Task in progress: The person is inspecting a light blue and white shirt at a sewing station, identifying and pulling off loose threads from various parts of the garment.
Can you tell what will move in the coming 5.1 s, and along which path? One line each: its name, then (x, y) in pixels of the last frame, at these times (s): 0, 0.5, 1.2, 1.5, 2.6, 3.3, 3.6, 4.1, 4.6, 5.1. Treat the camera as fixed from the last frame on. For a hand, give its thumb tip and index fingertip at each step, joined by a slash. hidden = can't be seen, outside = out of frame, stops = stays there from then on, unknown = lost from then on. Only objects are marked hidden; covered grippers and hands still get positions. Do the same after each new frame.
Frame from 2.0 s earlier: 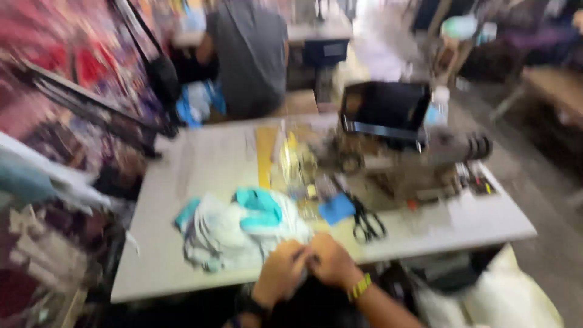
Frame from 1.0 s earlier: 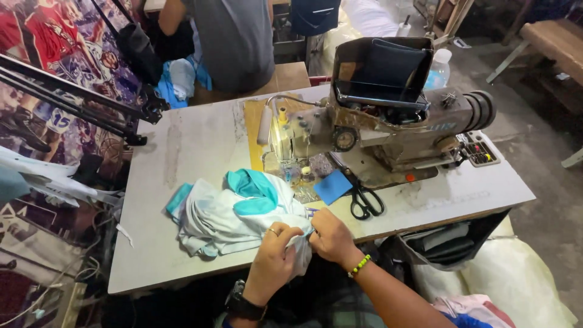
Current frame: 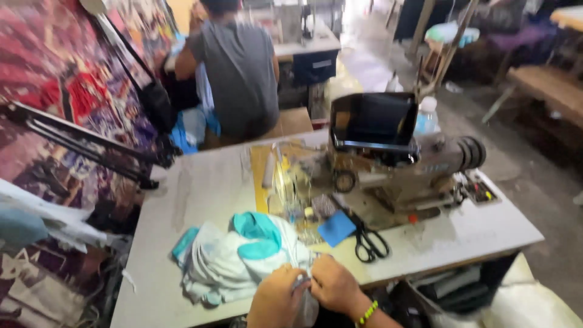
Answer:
left hand: (308, 283)/(303, 282) (295, 279)/(290, 285) (286, 270)/(287, 262) (280, 269)/(278, 262) (280, 286)/(281, 277) (246, 276)/(259, 251) (250, 286)/(254, 280) (265, 277)/(268, 271) (250, 271)/(247, 272) (273, 269)/(274, 266)
right hand: (307, 278)/(320, 283) (314, 272)/(322, 281) (316, 268)/(326, 279) (317, 268)/(328, 279) (320, 266)/(329, 275) (305, 276)/(321, 280) (309, 271)/(323, 274) (317, 262)/(329, 270) (318, 258)/(328, 266) (315, 258)/(327, 262)

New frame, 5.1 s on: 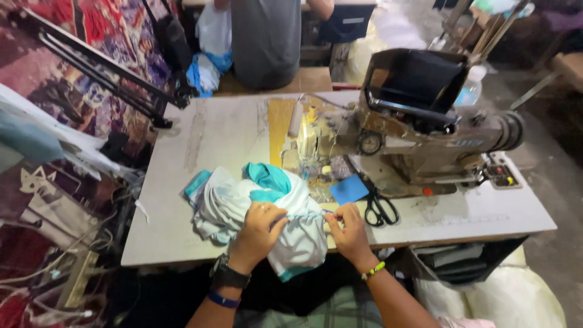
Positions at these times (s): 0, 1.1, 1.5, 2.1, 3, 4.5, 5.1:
left hand: (285, 219)/(286, 216) (318, 225)/(315, 219) (292, 225)/(295, 223) (302, 219)/(305, 216) (263, 238)/(271, 225) (292, 238)/(279, 224) (276, 215)/(278, 217)
right hand: (326, 215)/(338, 221) (326, 221)/(332, 227) (327, 218)/(332, 226) (324, 221)/(332, 226) (328, 215)/(346, 229) (327, 218)/(343, 233) (324, 219)/(342, 231)

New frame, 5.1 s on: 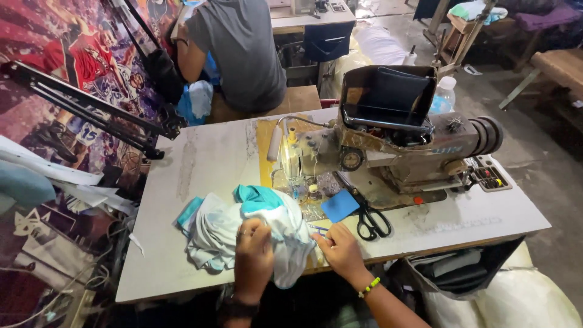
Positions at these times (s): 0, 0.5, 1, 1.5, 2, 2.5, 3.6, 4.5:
left hand: (265, 236)/(267, 237) (241, 236)/(236, 232) (245, 236)/(247, 228) (248, 234)/(243, 228) (251, 246)/(253, 239) (259, 253)/(256, 251) (245, 239)/(247, 230) (261, 250)/(262, 247)

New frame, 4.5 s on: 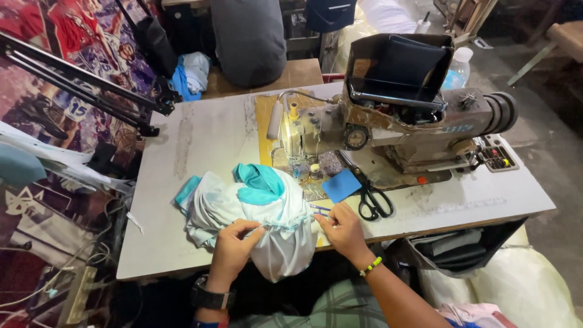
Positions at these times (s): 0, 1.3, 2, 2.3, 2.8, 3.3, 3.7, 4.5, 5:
left hand: (262, 231)/(263, 229) (257, 224)/(259, 222) (259, 233)/(257, 232) (250, 235)/(248, 232) (256, 235)/(256, 229) (269, 229)/(268, 226) (259, 227)/(253, 225) (287, 230)/(285, 228) (291, 232)/(288, 232)

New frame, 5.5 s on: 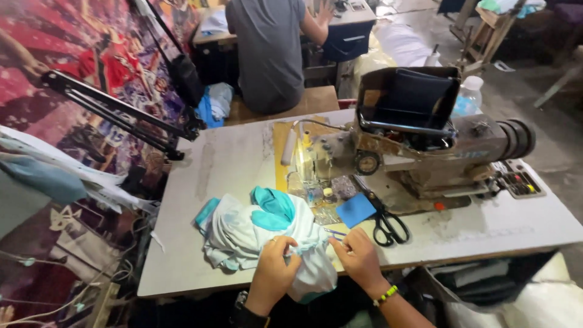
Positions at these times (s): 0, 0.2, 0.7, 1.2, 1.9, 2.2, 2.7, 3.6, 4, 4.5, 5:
left hand: (294, 257)/(296, 248) (303, 254)/(300, 255) (296, 256)/(290, 255) (301, 255)/(296, 243) (270, 247)/(264, 244) (292, 257)/(287, 252) (307, 262)/(288, 252) (312, 249)/(306, 242) (300, 247)/(301, 244) (303, 246)/(304, 248) (302, 252)/(300, 255)
right hand: (331, 240)/(352, 254) (332, 242)/(352, 254) (328, 246)/(350, 255) (334, 240)/(354, 255) (352, 232)/(354, 252) (327, 244)/(319, 231) (325, 236)/(324, 235) (331, 228)/(323, 229) (324, 233)/(323, 237) (319, 239)/(319, 245) (319, 247)/(323, 256)

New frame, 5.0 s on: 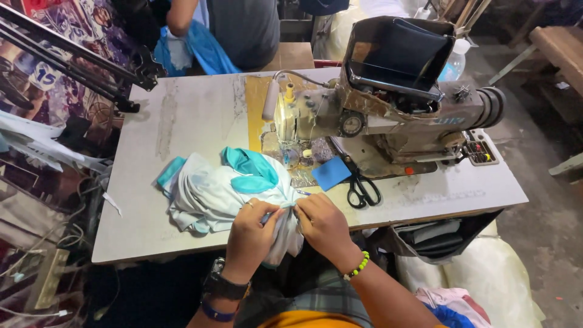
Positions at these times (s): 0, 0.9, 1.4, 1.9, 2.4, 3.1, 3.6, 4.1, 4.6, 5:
left hand: (279, 212)/(277, 215) (269, 228)/(277, 217) (273, 214)/(271, 218) (284, 217)/(283, 214) (242, 200)/(238, 199) (242, 211)/(240, 212) (240, 210)/(237, 214) (269, 211)/(263, 210) (259, 214)/(259, 213) (277, 213)/(270, 216)
right hand: (297, 207)/(300, 216) (294, 211)/(296, 217) (288, 211)/(292, 218) (295, 212)/(308, 219) (314, 204)/(337, 211) (321, 196)/(340, 208) (320, 196)/(338, 208) (317, 199)/(337, 208) (315, 201)/(336, 212) (318, 201)/(339, 213)

